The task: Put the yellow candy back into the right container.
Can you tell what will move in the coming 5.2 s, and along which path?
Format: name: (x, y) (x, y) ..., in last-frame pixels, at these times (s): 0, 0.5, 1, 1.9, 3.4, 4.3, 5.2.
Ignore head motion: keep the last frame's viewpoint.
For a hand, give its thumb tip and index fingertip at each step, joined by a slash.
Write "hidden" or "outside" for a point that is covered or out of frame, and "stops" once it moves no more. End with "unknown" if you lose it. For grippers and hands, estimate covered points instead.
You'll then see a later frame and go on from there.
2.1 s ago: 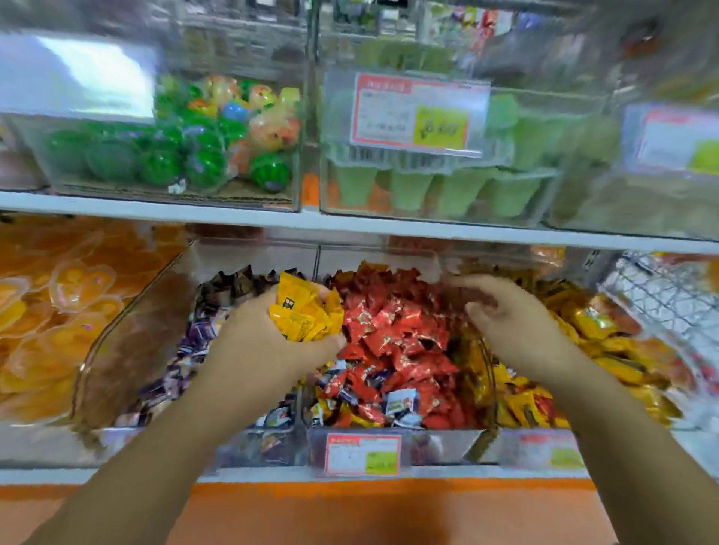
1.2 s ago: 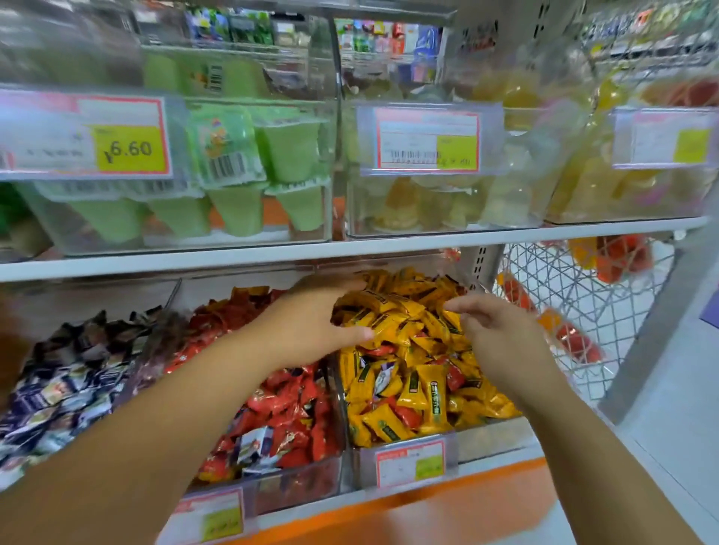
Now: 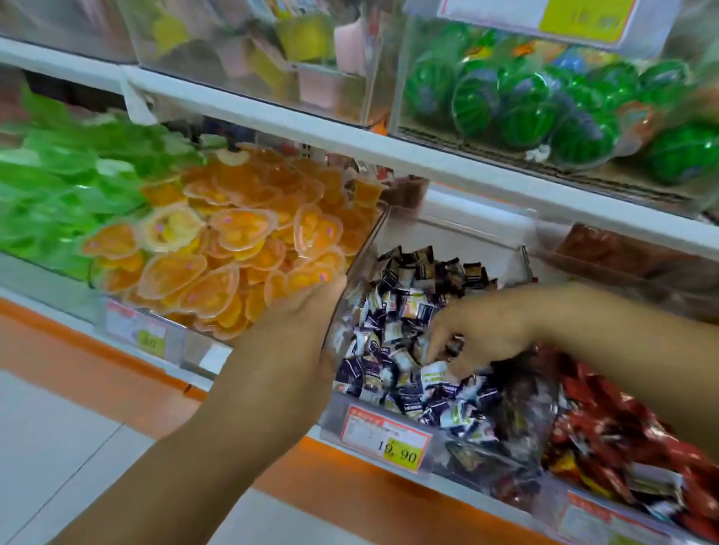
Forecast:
right hand: (440, 381)/(422, 366) (384, 355)/(363, 299) (375, 317)/(386, 274) (372, 316)/(381, 291) (444, 308)/(417, 295) (436, 289)/(415, 280) (410, 294)/(402, 277)

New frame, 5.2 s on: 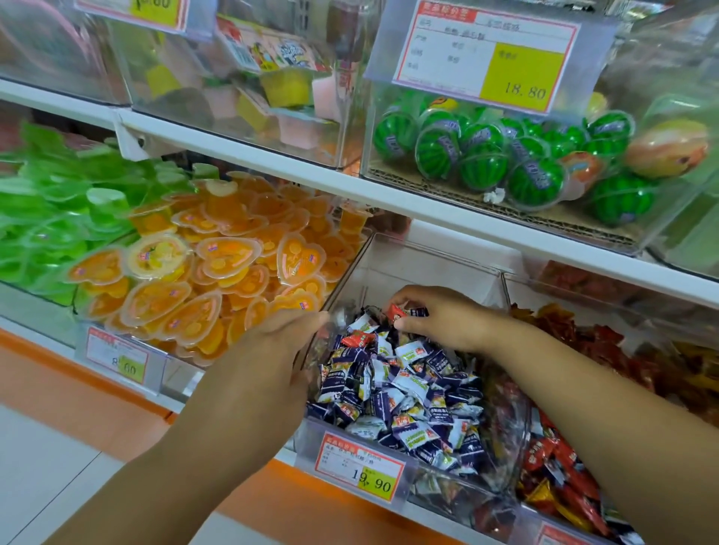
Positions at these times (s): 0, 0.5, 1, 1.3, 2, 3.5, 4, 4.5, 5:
red wrapped candy: (395, 312) (373, 340) (546, 293) hidden hidden hidden hidden hidden hidden
red wrapped candy: (356, 339) (357, 347) (537, 300) hidden hidden hidden hidden hidden hidden
red wrapped candy: hidden hidden hidden hidden hidden hidden hidden (372, 310) (569, 331)
left hand: (312, 345)/(332, 281) (310, 347)/(331, 285) (305, 354)/(328, 295) (310, 370)/(335, 319) (310, 347)/(337, 291) (310, 349)/(334, 284) (314, 345)/(335, 278) (311, 348)/(331, 282) (304, 355)/(332, 294)
right hand: (393, 320)/(385, 303) (360, 353)/(345, 338) (511, 302)/(501, 288) (538, 308)/(524, 302) (358, 364)/(346, 337) (412, 296)/(401, 299) (381, 296)/(362, 294) (379, 315)/(380, 311) (561, 335)/(558, 330)

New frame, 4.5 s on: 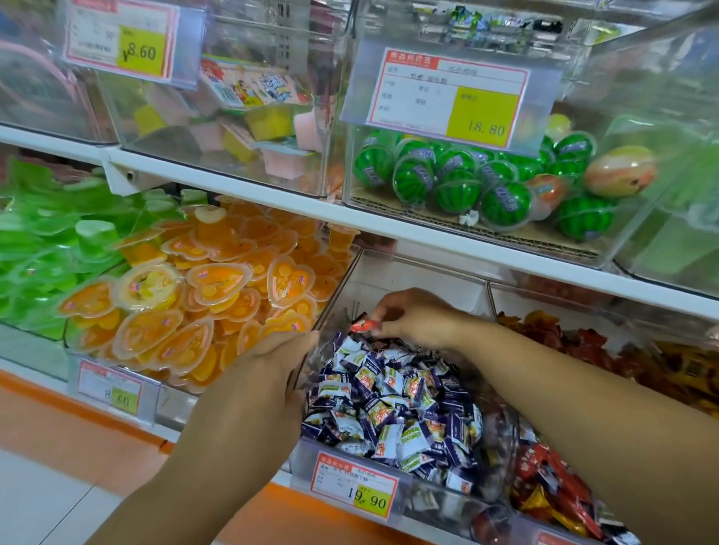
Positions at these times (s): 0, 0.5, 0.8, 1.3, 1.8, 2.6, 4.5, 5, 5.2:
red wrapped candy: (363, 326) (552, 337) hidden hidden hidden hidden hidden hidden hidden
left hand: (303, 369)/(320, 303) (296, 377)/(322, 314) (296, 380)/(321, 323) (297, 367)/(316, 301) (305, 363)/(318, 297) (304, 370)/(321, 306) (299, 406)/(332, 347) unknown
right hand: (369, 330)/(371, 326) (545, 342)/(541, 337) (490, 339)/(459, 345) (383, 409)/(376, 351) (403, 350)/(388, 320) (430, 355)/(398, 315) (378, 415)/(339, 380) unknown

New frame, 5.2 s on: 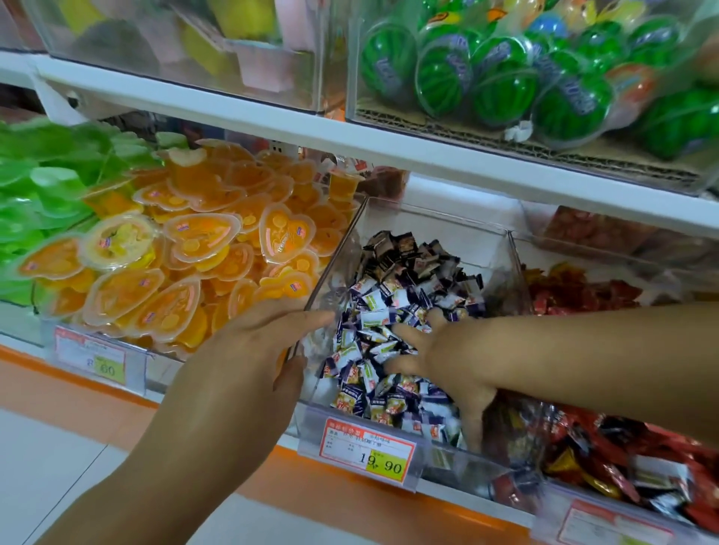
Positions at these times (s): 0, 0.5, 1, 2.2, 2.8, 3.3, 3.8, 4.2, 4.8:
clear bin of blue-and-white candies: (414, 350) (413, 353) (410, 351) (415, 355) (415, 355) (415, 354) (417, 355) (442, 352) (442, 352)

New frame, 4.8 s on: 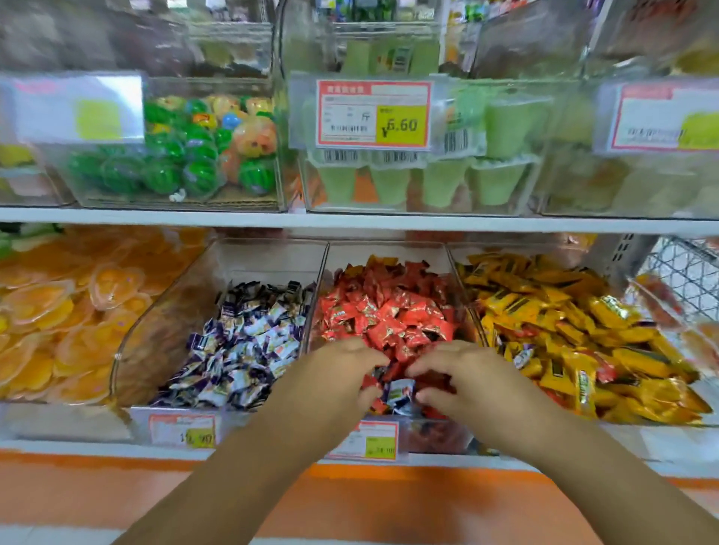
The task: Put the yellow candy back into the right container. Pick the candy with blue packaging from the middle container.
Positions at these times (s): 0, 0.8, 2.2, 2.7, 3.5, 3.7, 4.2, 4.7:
blue-and-white wrapped candy: (401, 393) (401, 324) (354, 328) (275, 324) (282, 327) (267, 322) hidden hidden
blue-and-white wrapped candy: hidden hidden hidden hidden (312, 316) (287, 305) (278, 303) (303, 319)
left hand: (386, 374)/(398, 345) (366, 350)/(375, 340) (369, 331)/(374, 316) (297, 326)/(305, 327) (324, 328)/(318, 326) (305, 310)/(300, 323) (299, 298)/(288, 323) (326, 312)/(344, 305)
right hand: (412, 384)/(396, 362) (398, 331)/(400, 321) (357, 345)/(350, 323) (345, 384)/(333, 352) (338, 320)/(338, 300) (345, 353)/(333, 343) (324, 367)/(332, 350) (362, 335)/(354, 331)

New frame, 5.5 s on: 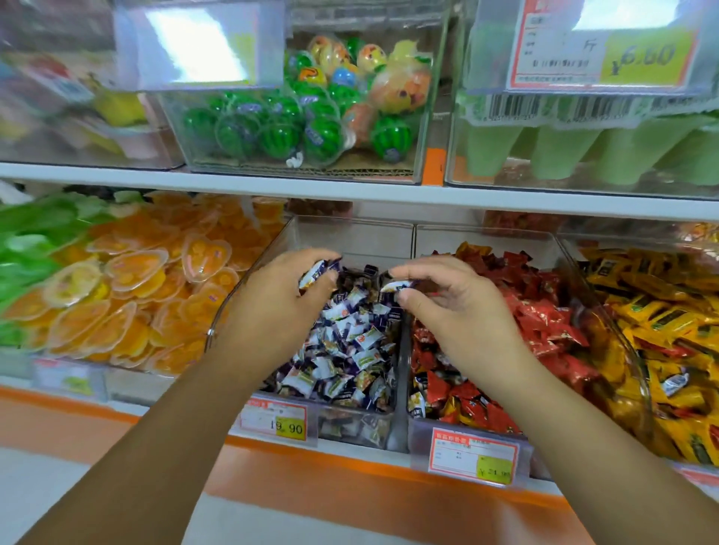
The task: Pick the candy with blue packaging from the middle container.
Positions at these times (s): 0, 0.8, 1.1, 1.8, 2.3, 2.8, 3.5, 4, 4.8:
blue-and-white wrapped candy: hidden (448, 361) (464, 327) (406, 297) (389, 305) (373, 301) (374, 312) (377, 313) (311, 299)
blue-and-white wrapped candy: hidden hidden hidden (457, 345) (411, 298) (389, 292) (386, 304) (390, 306) (336, 297)
blue-and-white wrapped candy: hidden hidden hidden hidden hidden (428, 378) (445, 372) (447, 373) (367, 309)
left hand: (335, 269)/(344, 250) (430, 348)/(431, 289) (441, 342)/(446, 297) (419, 305)/(422, 299) (431, 309)/(414, 305) (405, 298)/(402, 313) (407, 307)/(409, 314) (414, 313)/(415, 318) (349, 303)/(333, 274)
right hand: (398, 293)/(387, 268) (444, 369)/(437, 337) (464, 331)/(449, 328) (460, 339)/(456, 340) (431, 363)/(425, 358) (421, 385)/(412, 361) (426, 383)/(434, 365) (412, 389)/(414, 387) (379, 299)/(381, 249)

